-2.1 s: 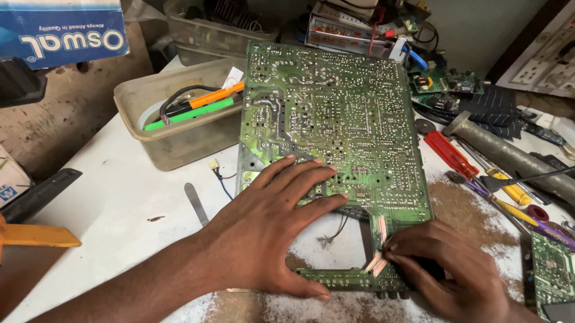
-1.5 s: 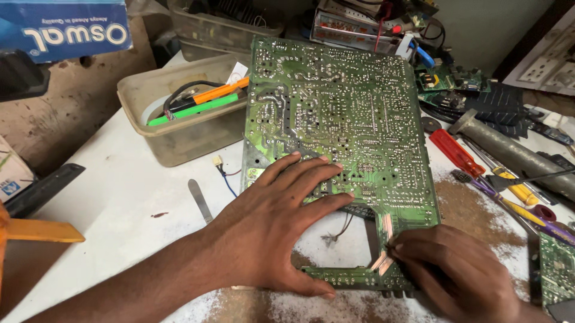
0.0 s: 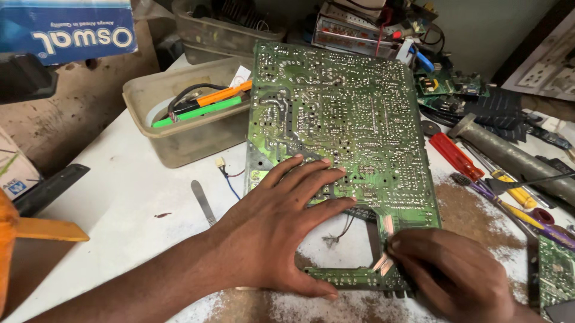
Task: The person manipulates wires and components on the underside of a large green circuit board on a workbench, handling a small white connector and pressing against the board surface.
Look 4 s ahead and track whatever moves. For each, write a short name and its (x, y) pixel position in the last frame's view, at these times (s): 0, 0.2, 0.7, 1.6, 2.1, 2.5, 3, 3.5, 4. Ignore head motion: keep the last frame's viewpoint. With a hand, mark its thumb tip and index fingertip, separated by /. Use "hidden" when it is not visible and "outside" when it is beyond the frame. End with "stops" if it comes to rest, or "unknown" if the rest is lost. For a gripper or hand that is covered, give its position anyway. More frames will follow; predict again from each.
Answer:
small thin scraping blade: (390, 245) (390, 239) (385, 254) (397, 245) (400, 243) (397, 253) (402, 246) (406, 244) (409, 242)
right hand: (398, 259)/(401, 244) (401, 253)/(403, 240) (403, 270)/(400, 250) (408, 254)/(411, 243) (411, 249)/(414, 241) (403, 259)/(413, 253) (416, 254)/(414, 246) (420, 250)/(425, 236) (425, 245)/(421, 234)

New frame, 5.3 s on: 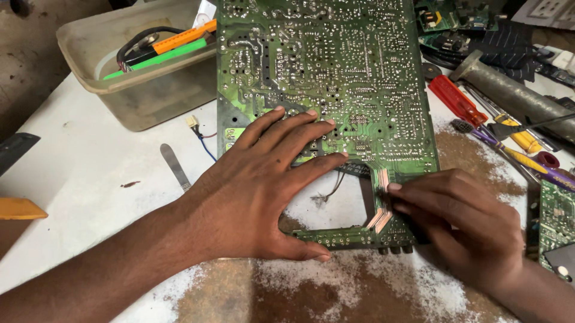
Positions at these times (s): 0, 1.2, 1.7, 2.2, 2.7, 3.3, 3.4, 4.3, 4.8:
right hand: (402, 206)/(401, 189) (393, 202)/(396, 200) (404, 197)/(402, 186) (402, 200)/(396, 187) (403, 191)/(398, 181) (400, 195)/(394, 183) (401, 199)/(395, 185) (402, 197)/(397, 187) (408, 192)/(402, 182)

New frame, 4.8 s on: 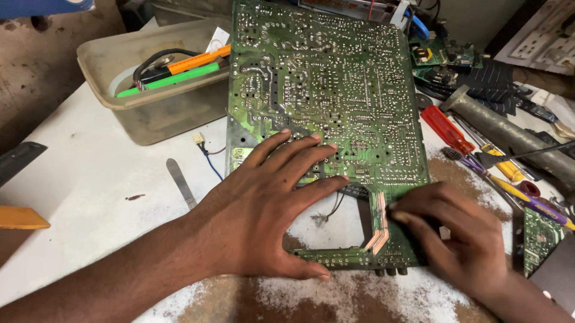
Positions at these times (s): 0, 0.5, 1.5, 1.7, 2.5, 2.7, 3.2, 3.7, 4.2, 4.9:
small thin scraping blade: (389, 211) (384, 217) (382, 211) (385, 219) (385, 231) (383, 211) (383, 218) (390, 223) (389, 214) (387, 222)
right hand: (403, 216)/(398, 206) (396, 232)/(390, 212) (395, 223)/(393, 206) (399, 230)/(393, 214) (407, 248)/(394, 226) (398, 226)/(393, 207) (407, 243)/(395, 218) (408, 240)/(395, 220) (408, 226)/(398, 209) (404, 242)/(393, 221)

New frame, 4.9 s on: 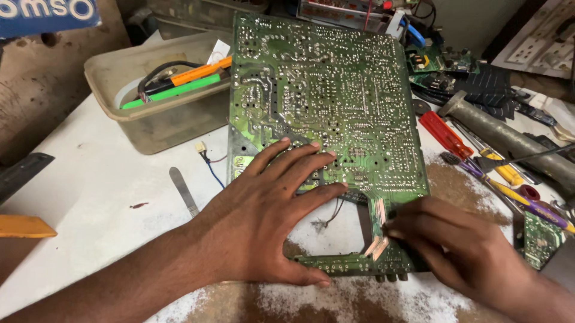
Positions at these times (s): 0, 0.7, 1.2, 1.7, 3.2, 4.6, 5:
small thin scraping blade: (385, 228) (383, 230) (386, 233) (385, 226) (377, 240) (378, 235) (380, 226)
right hand: (403, 248)/(391, 227) (412, 256)/(391, 230) (413, 254)/(394, 233) (411, 244)/(398, 226) (401, 256)/(385, 238) (395, 245)/(386, 226) (400, 245)/(392, 225)

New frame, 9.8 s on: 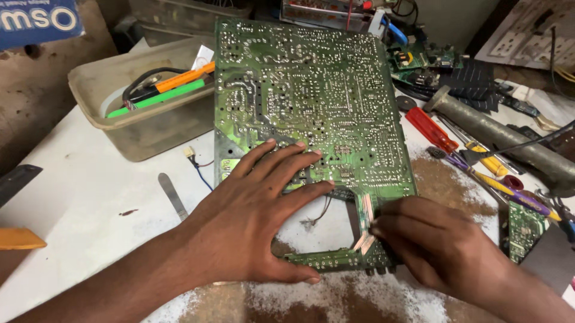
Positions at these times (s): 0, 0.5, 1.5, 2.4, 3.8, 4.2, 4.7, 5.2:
right hand: (392, 245)/(380, 224) (393, 242)/(386, 219) (395, 246)/(382, 222) (399, 259)/(384, 230) (372, 244)/(380, 247) stops

